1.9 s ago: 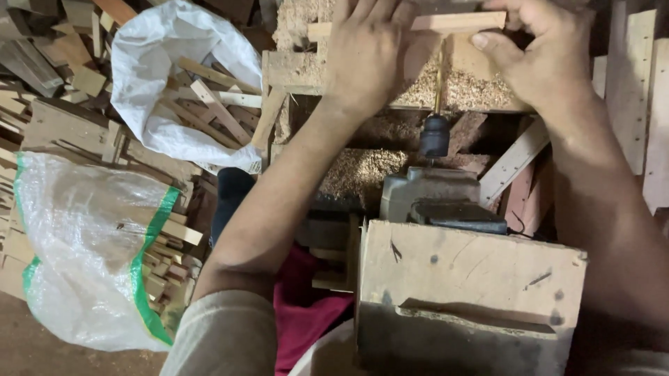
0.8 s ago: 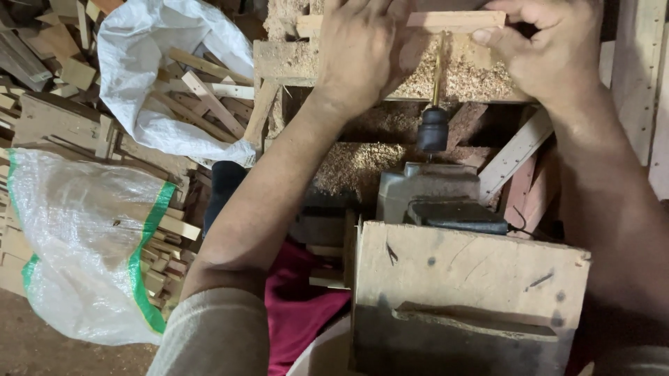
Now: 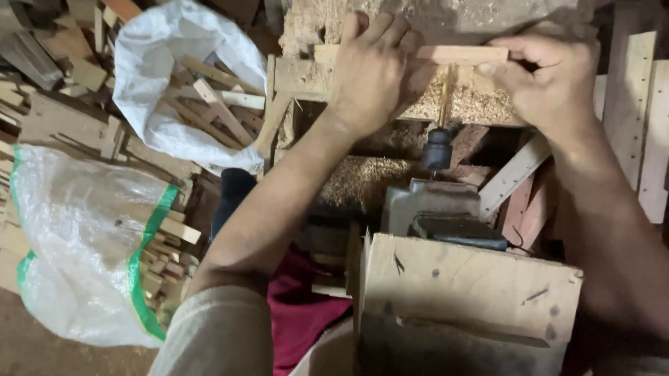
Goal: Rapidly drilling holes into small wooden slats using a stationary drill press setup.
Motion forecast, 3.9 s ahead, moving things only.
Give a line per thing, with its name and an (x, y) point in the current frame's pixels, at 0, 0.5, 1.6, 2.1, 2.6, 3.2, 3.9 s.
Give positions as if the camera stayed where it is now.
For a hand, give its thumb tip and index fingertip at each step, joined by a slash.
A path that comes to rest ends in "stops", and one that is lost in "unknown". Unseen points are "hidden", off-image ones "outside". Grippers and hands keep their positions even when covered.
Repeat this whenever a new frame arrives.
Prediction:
pinkish-tan wooden slat: (414, 53) (411, 52) (225, 120) hidden hidden hidden hidden
yellowish wooden slat: hidden hidden hidden hidden (667, 90) (657, 114) (627, 43)
left hand: (437, 62)/(419, 47) (438, 65)/(424, 40) (191, 82)/(189, 83) (261, 29)/(257, 11) (353, 49)/(354, 24) (361, 52)/(364, 33) (377, 81)/(375, 26)

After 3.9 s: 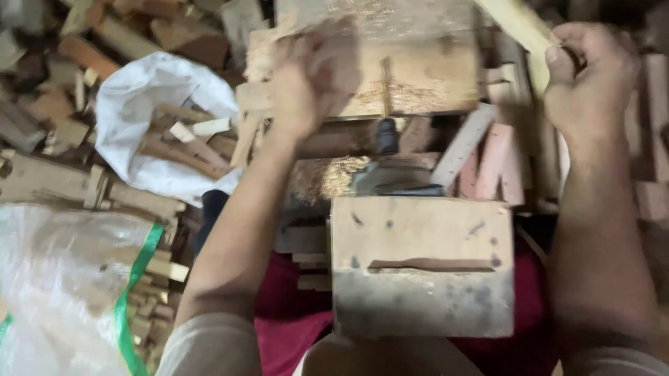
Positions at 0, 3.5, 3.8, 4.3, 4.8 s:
yellowish wooden slat: (523, 29) (399, 57) (395, 61) (396, 61) (401, 46)
left hand: (331, 88)/(321, 42) (371, 75)/(369, 69) (363, 81)/(366, 70) (375, 66)/(370, 73) (344, 59)/(352, 53)
right hand: (558, 56)/(555, 37) (405, 64)/(453, 67) (406, 67)/(439, 57) (410, 66)/(436, 53) unknown

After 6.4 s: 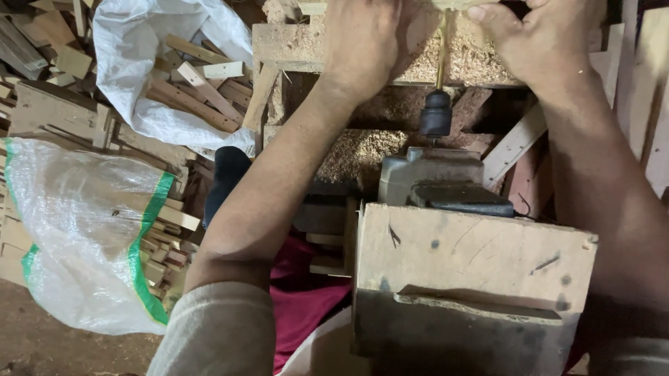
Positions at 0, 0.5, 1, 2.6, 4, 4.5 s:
greyish-pink wooden slat: hidden hidden hidden hidden (643, 3) outside
left hand: (384, 22)/outside (393, 13)/(394, 3) outside/(391, 19) (204, 56)/(202, 62) outside (421, 7)/outside

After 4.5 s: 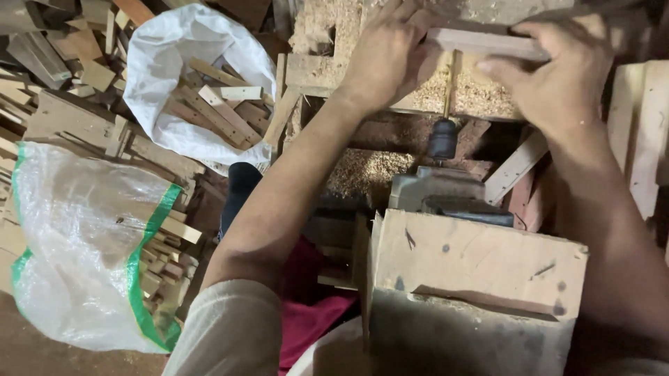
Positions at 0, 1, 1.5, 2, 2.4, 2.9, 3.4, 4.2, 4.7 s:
greyish-pink wooden slat: (460, 41) (468, 45) (469, 44) (461, 44) (460, 48) (455, 54) (445, 35) (420, 38) (419, 39)
left hand: (428, 45)/(438, 31) (443, 52)/(438, 46) (435, 52)/(431, 51) (408, 59)/(435, 61) (422, 71)/(439, 35) (434, 56)/(438, 53) (432, 48)/(430, 23) (416, 43)/(420, 26) (400, 57)/(405, 54)

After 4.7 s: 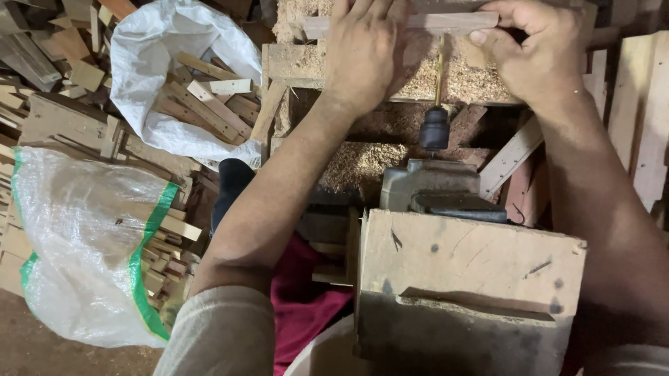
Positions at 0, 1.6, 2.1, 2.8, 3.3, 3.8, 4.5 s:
greyish-pink wooden slat: (403, 23) (400, 36) (225, 80) (216, 97) (209, 108) stops
pale cream wooden slat: hidden hidden hidden hidden (619, 112) (627, 107) (627, 100)
left hand: (388, 42)/(393, 38) (415, 58)/(407, 30) (226, 66)/(224, 63) (274, 35)/(273, 31) (355, 34)/(360, 14) stops
right hand: (472, 29)/(480, 11) (471, 44)/(476, 27) unknown

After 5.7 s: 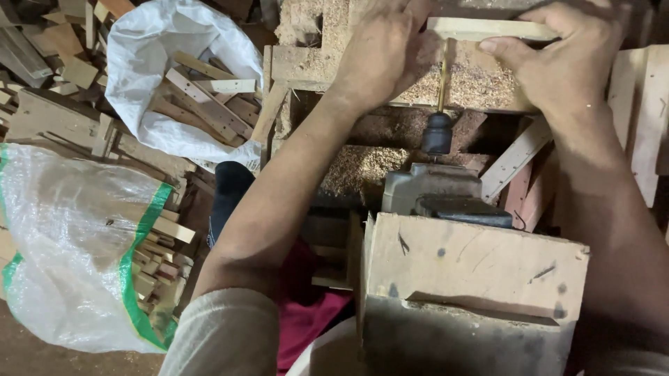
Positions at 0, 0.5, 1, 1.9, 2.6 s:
pale cream wooden slat: (465, 29) (466, 31) (468, 33) (433, 21) (406, 27)
left hand: (417, 49)/(427, 30) (417, 67)/(420, 31) (408, 67)/(419, 30) (414, 32)/outside (411, 31)/(404, 37)
right hand: (481, 38)/(514, 23) (482, 41)/(514, 21) (478, 45)/(511, 18) (488, 36)/(498, 8) (465, 31)/(496, 40)

